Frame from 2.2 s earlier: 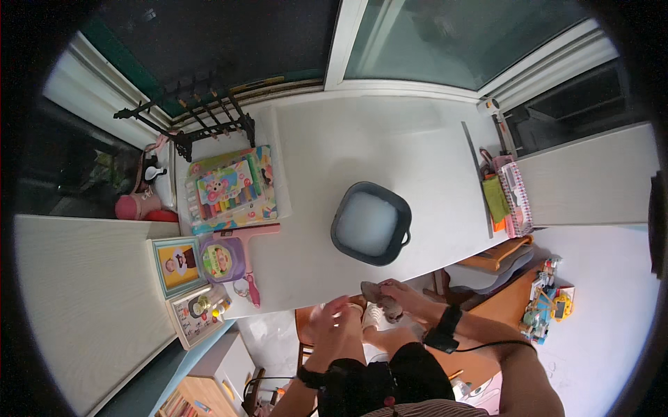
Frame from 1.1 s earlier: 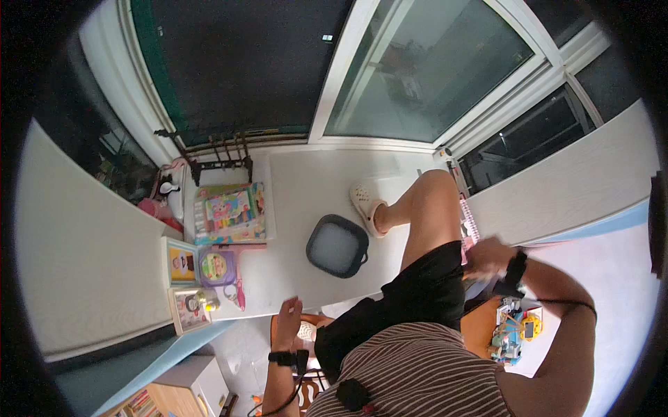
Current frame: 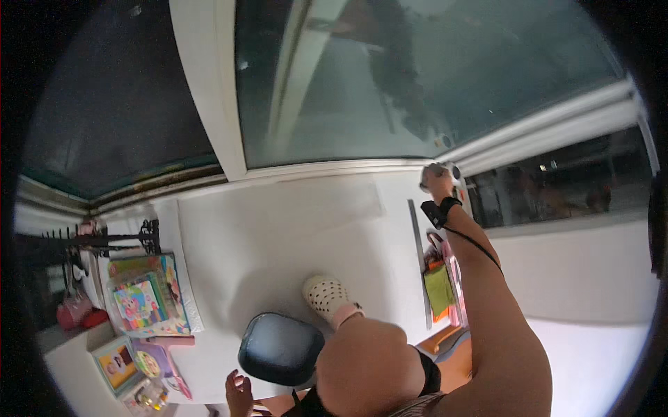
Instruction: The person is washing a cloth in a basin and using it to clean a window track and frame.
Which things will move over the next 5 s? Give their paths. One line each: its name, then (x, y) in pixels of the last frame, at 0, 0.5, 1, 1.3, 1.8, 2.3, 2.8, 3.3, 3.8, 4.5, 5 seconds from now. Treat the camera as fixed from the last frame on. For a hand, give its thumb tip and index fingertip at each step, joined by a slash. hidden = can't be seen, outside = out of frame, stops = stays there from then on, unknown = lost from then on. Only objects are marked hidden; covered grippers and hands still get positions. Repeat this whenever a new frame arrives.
gray-brown cleaning cloth: (432, 175) (406, 167) (323, 171) (258, 180) (326, 170) (273, 207) (195, 176) (172, 187) (199, 179) (179, 183) (128, 182)
left hand: (246, 385)/(234, 374) (258, 386)/(240, 380) (251, 382)/(235, 378) (244, 376)/(230, 372) (243, 381)/(230, 375) (206, 300)/(192, 291) (209, 262)/(189, 251) (218, 268)/(198, 259) (218, 267)/(199, 259) (221, 268)/(203, 260) (225, 266)/(209, 261)
right hand: (424, 171)/(428, 174) (405, 164)/(410, 165) (319, 178)/(322, 169) (265, 189)/(265, 179) (327, 175)/(327, 170) (274, 202)/(276, 196) (205, 189)/(201, 182) (176, 201)/(172, 191) (207, 192)/(204, 184) (188, 192)/(184, 178) (137, 178)/(132, 174)

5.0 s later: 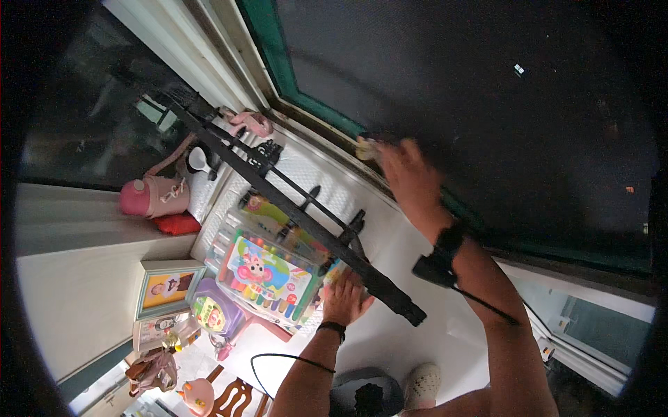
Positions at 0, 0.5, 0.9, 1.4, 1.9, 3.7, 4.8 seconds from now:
gray-brown cleaning cloth: (371, 148) (293, 100) (352, 136) (296, 112) (277, 104) (273, 109) (316, 126)
right hand: (389, 159)/(384, 147) (310, 115)/(304, 100) (376, 145)/(369, 126) (314, 123)/(308, 111) (286, 132)/(280, 107) (269, 122)/(273, 96) (326, 160)/(324, 133)

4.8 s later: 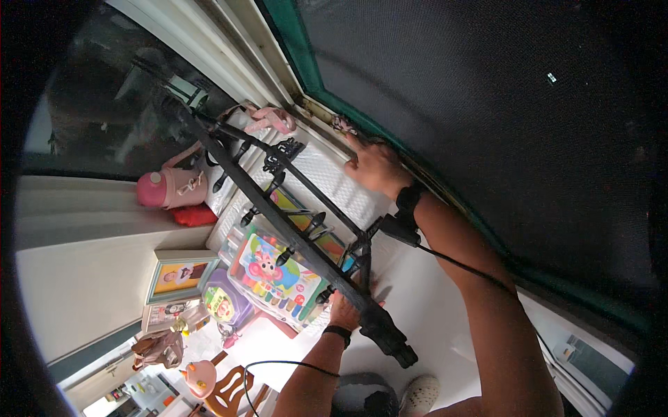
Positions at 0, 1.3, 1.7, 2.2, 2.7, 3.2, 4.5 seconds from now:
gray-brown cleaning cloth: (344, 126) (308, 96) (302, 101) (332, 116) (342, 123) (345, 126) (412, 172)
right hand: (352, 162)/(352, 133) (300, 109)/(302, 94) (291, 121)/(299, 101) (314, 141)/(325, 110) (315, 144)/(328, 112) (326, 143)/(330, 120) (440, 188)/(448, 185)

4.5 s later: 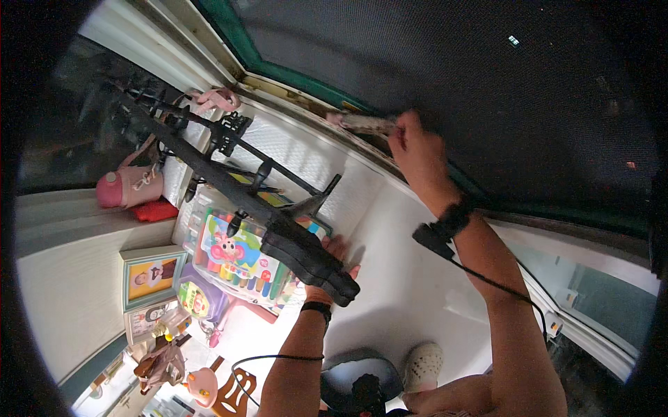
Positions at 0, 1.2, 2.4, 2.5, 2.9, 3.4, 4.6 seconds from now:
gray-brown cleaning cloth: (362, 124) (399, 154) (407, 152) stops
dark gray square basin: (360, 379) (360, 379) (360, 379) (360, 379) (360, 379) (358, 381) (386, 297)
left hand: (356, 269)/(343, 245) (349, 266)/(336, 246) (357, 264)/(342, 238) (350, 284)/(340, 261) (301, 379)/(289, 366) (314, 382)/(312, 369) (337, 320)/(333, 300)
right hand: (393, 134)/(401, 128) (413, 195)/(423, 168) (390, 251)/(393, 222) (388, 256)/(393, 227) (450, 292)/(459, 276) (444, 313)/(453, 288) (450, 332)/(455, 326)

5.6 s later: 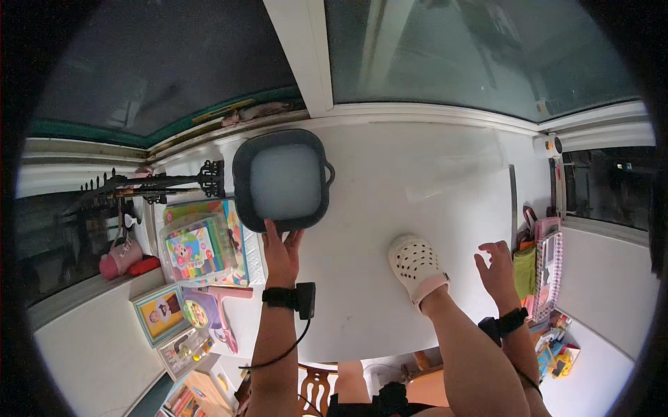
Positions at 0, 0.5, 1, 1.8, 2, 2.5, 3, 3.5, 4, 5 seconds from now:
left hand: (270, 224)/(267, 213) (252, 391)/(356, 276) outside/(330, 411) (316, 392)/(311, 384) (309, 405)/(300, 407) (324, 384)/(312, 393) (266, 396)/(270, 380) (276, 281)/(263, 264) (277, 271)/(265, 253) (225, 336)/(210, 318)
right hand: (478, 258)/(483, 249) (478, 260)/(483, 251) (476, 257)/(480, 248) (470, 257)/(476, 247) (470, 258)/(475, 250) (472, 260)/(477, 250) (469, 256)/(474, 247) (475, 259)/(478, 251) (487, 274)/(493, 267) (472, 355)/(485, 344)

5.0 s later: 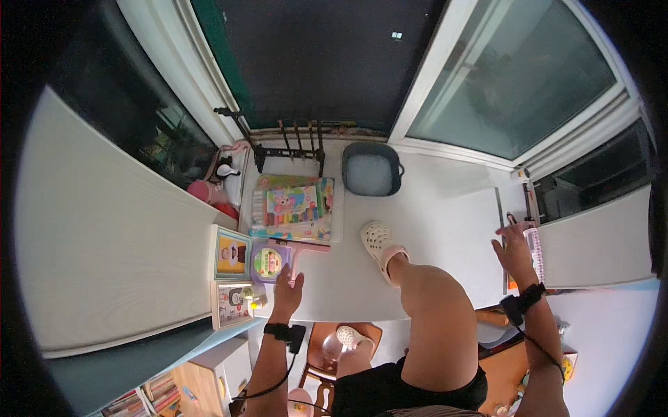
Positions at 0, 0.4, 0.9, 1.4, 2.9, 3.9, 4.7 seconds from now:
gray-brown cleaning cloth: (350, 129) (350, 129) (350, 133) (352, 133) (372, 121) (381, 143) (381, 166)
left hand: (301, 278)/(286, 264) (292, 229)/(272, 237) (321, 225)/(287, 206) (349, 162)/(343, 151) (367, 119)/(363, 114) (380, 156)/(369, 139) (382, 180)/(376, 172)
right hand: (495, 243)/(499, 234) (396, 200)/(397, 191) (369, 145)/(370, 134) (372, 135)/(368, 131) (380, 121)/(371, 120) (390, 145)/(382, 145) (377, 164)/(379, 167)

